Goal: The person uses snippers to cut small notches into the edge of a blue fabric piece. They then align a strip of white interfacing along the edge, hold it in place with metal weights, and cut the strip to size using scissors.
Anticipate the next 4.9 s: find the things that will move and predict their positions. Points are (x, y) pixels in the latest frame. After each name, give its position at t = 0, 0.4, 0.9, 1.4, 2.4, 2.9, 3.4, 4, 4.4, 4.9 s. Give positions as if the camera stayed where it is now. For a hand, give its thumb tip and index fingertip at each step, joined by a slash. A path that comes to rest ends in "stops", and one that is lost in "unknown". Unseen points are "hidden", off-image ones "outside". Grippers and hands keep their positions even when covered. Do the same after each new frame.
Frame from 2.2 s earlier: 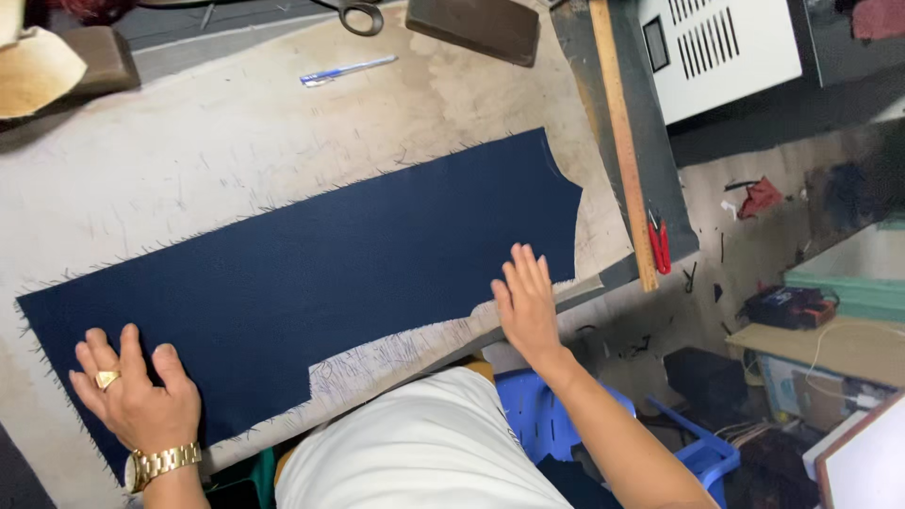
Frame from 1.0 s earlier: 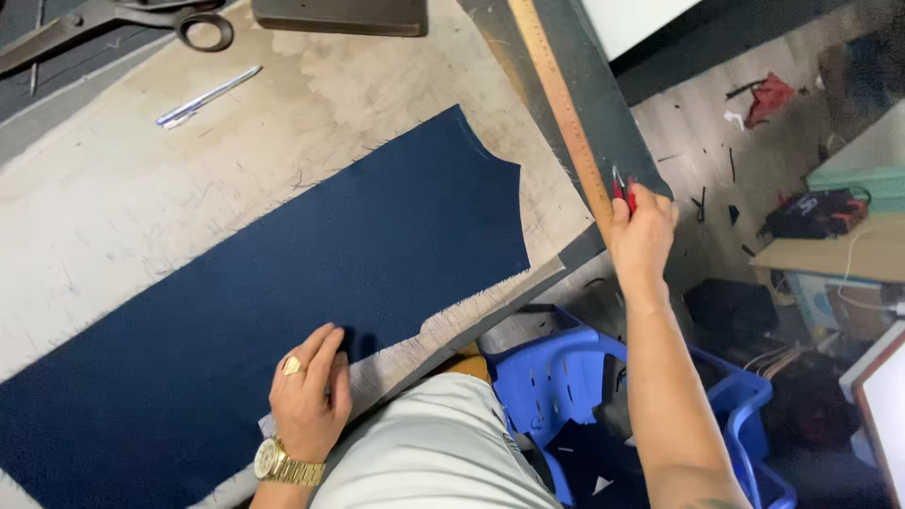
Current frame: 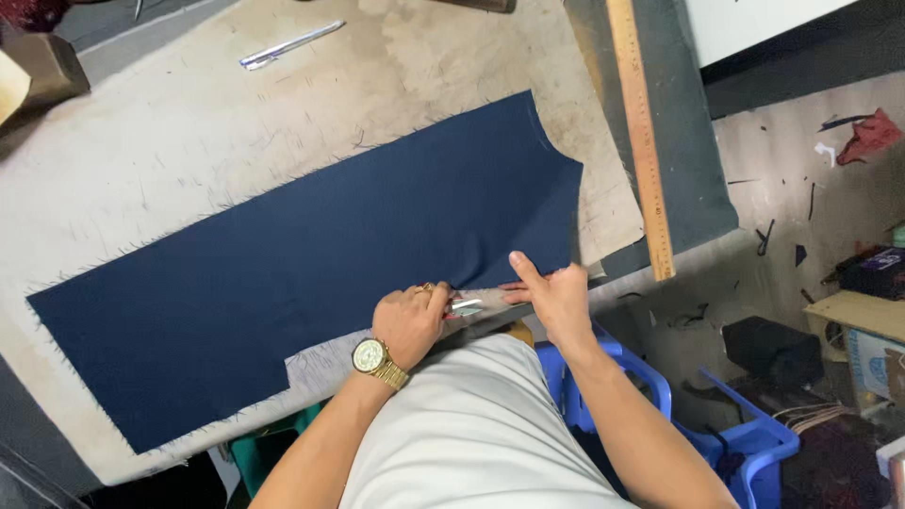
navy blue fabric piece: (325, 262) (314, 292) (297, 307) (297, 305) (301, 307) (301, 302) stops
red thread snippers: (458, 304) (421, 320) (364, 278) (370, 274) (379, 282) (377, 284) (385, 284) (369, 282) (383, 283) (348, 291)
left hand: (442, 302)/(443, 291) (432, 313)/(429, 306) (386, 304)/(378, 275) (393, 303)/(390, 271) (396, 309)/(394, 276) (391, 308)/(390, 281) (399, 309)/(396, 278) (383, 304)/(382, 279) (395, 308)/(395, 277) (384, 306)/(376, 282)
right hand: (515, 259)/(521, 263) (444, 275)/(496, 290) (425, 279)/(424, 273) (429, 285)/(442, 292) (435, 294)/(489, 312) (431, 294)/(504, 307) (435, 291)/(499, 308) (437, 292)/(513, 307) (435, 292)/(504, 308) (439, 294)/(511, 312)

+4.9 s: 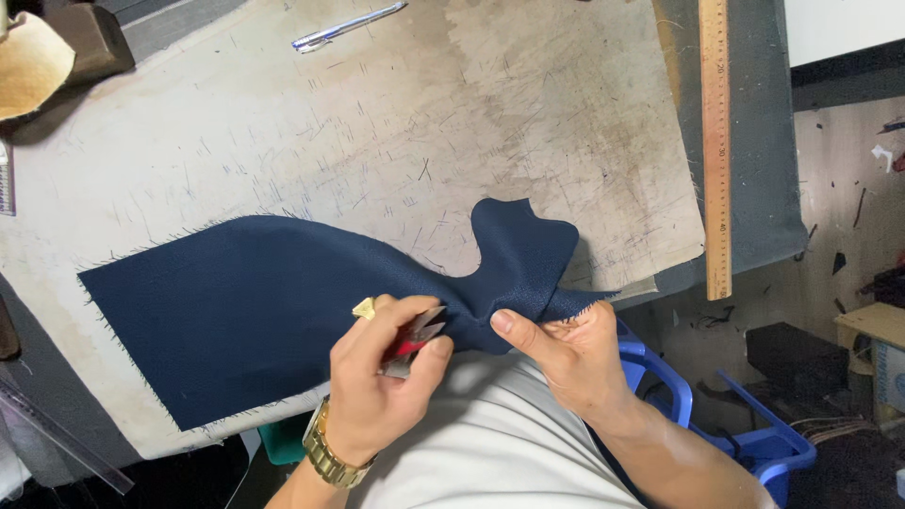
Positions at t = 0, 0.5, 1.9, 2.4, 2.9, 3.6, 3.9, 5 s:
red thread snippers: (419, 334) (427, 339) (438, 362) (435, 369) (417, 366) (446, 347) (450, 346) (424, 352)
left hand: (444, 335)/(435, 307) (454, 339)/(445, 354) (446, 359)/(444, 362) (442, 356)/(452, 347) (440, 373)/(432, 382) (448, 355)/(442, 317) (446, 353)/(445, 316) (457, 348)/(441, 365)
right hand: (495, 316)/(574, 346) (480, 326)/(487, 336) (525, 356)/(485, 332) (487, 331)/(501, 345) (499, 355)/(489, 319) (483, 327)/(508, 337) (483, 331)/(518, 349) (482, 335)/(509, 347)

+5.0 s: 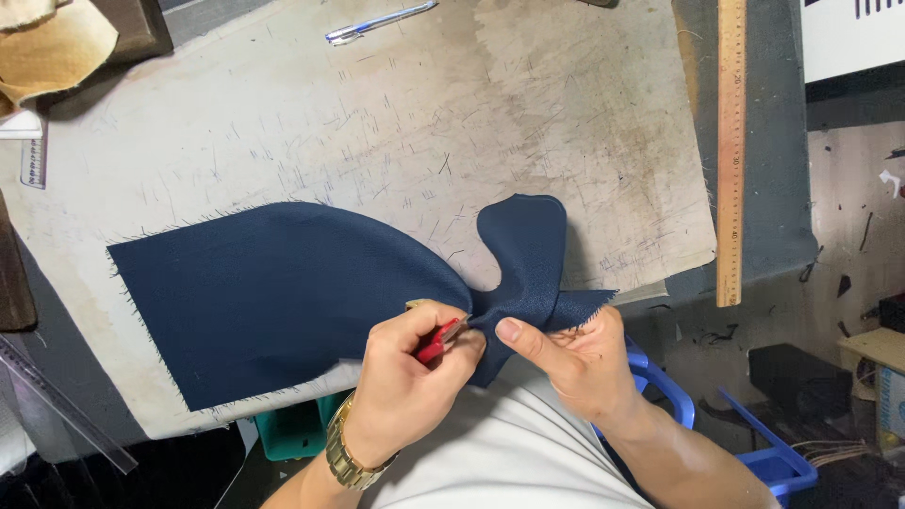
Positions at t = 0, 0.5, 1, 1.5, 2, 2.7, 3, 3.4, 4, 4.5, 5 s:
navy blue fabric piece: (351, 280) (353, 279) (354, 279) (384, 266) (380, 265) (371, 196) (331, 169) (399, 220) (366, 244) (376, 255) (391, 252)
red thread snippers: (441, 339) (438, 356) (433, 345) (201, 232) (7, 47) stops
left hand: (476, 335)/(460, 350) (464, 340)/(473, 347) (438, 328)/(444, 333) (210, 212)/(199, 198) (151, 349)/(118, 349) (84, 266)/(84, 265) outside (152, 353)/(148, 344) (165, 339)/(162, 360) (179, 335)/(180, 366) (173, 353)/(141, 347)
right hand: (500, 324)/(526, 336) (507, 322)/(591, 354) (502, 328)/(506, 336) (537, 301)/(539, 313) (632, 217)/(655, 212) (611, 61)/(631, 11) (756, 93)/(717, 68) (616, 202)/(644, 170) (598, 190)/(641, 151) (557, 117)/(561, 95) (575, 173)/(593, 145)

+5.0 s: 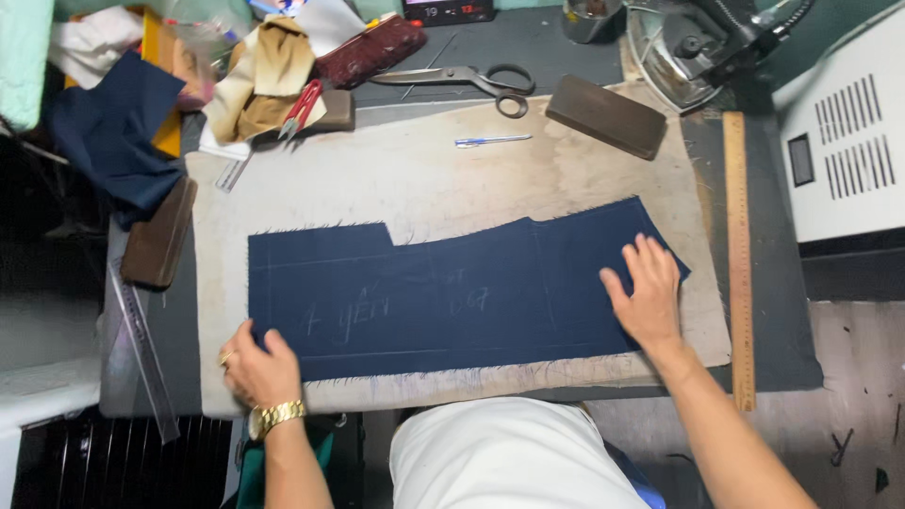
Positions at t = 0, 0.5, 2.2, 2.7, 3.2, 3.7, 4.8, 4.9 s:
navy blue fabric piece: (460, 300) (486, 292) stops
white interfacing strip: (330, 23) (330, 23) (239, 66) (288, 82) outside (266, 191) (290, 371) (283, 380)
left hand: (273, 334)/(253, 322) (436, 319)/(422, 286) outside (304, 114)/(292, 115) outside (167, 334)/(112, 282) (376, 289)/(369, 287) (384, 285)/(369, 288)
right hand: (620, 262)/(635, 244) (587, 290)/(607, 262) (530, 263)/(531, 251) unknown

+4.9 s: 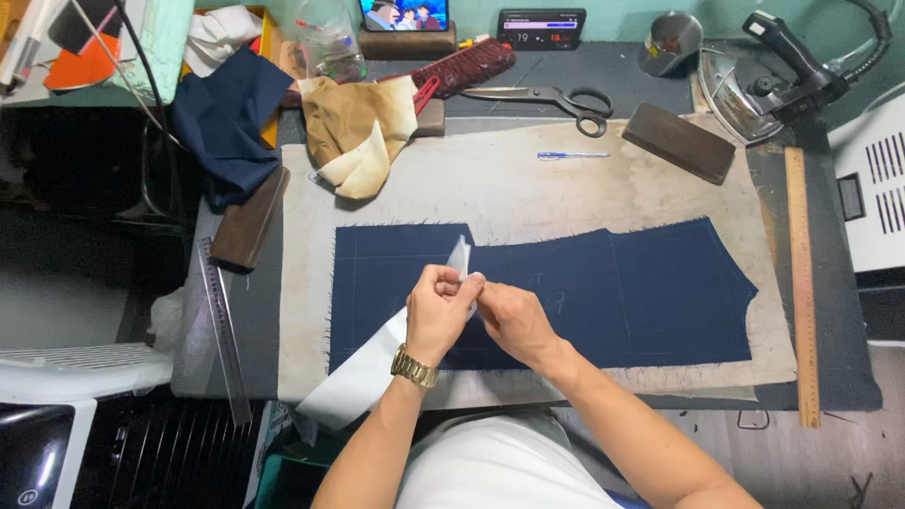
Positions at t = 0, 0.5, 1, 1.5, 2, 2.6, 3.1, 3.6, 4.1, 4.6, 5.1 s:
white interfacing strip: (368, 365) (364, 361) (366, 361) (376, 352) (496, 287) (416, 370) (358, 349) (329, 390) (378, 349) outside (311, 426)
left hand: (477, 278)/(457, 281) (449, 277)/(457, 287) (460, 282)/(461, 287) (461, 297)/(463, 281) (437, 392)/(439, 374) outside (336, 466)/(339, 461) (341, 380)/(313, 337) (376, 417)/(377, 417) outside (317, 493)/(322, 482)
right hand: (483, 302)/(471, 296) (474, 285)/(466, 271) (473, 291)/(464, 282) (478, 285)/(471, 283) (600, 172)/(603, 153) (440, 264)/(435, 263) (373, 226)/(373, 226) (318, 345)/(296, 336) (368, 267)/(370, 264) outside (283, 367)/(289, 360)

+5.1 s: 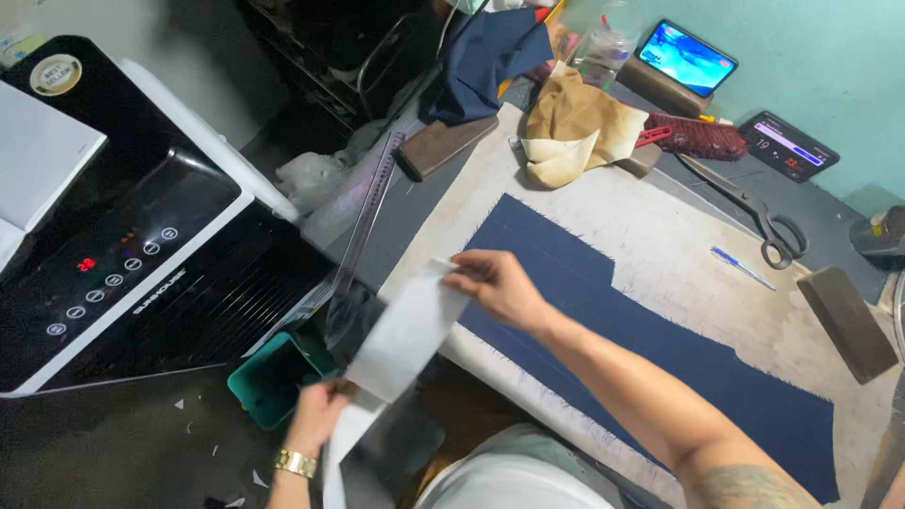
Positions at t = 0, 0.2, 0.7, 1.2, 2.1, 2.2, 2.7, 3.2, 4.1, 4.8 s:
white interfacing strip: (400, 339) (448, 334) (470, 303) (484, 298) (510, 273) (511, 280) (474, 302) (478, 290) (480, 289) (473, 273)
left hand: (351, 395)/(357, 389) (401, 386)/(374, 405) (415, 363)/(392, 381) (423, 362)/(409, 382) (468, 317)/(460, 330) (466, 327)/(440, 335) (420, 356)/(406, 374) (423, 350)/(401, 372) (435, 349)/(425, 369) (424, 334)/(419, 332)
right hand: (444, 279)/(447, 277) (509, 247)/(516, 245) (524, 245)/(522, 234) (540, 227)/(538, 213) (567, 202)/(572, 188) (565, 221)/(572, 207) (529, 242)/(540, 230) (527, 233)/(534, 225) (532, 230)/(532, 223) (524, 215)/(526, 209)

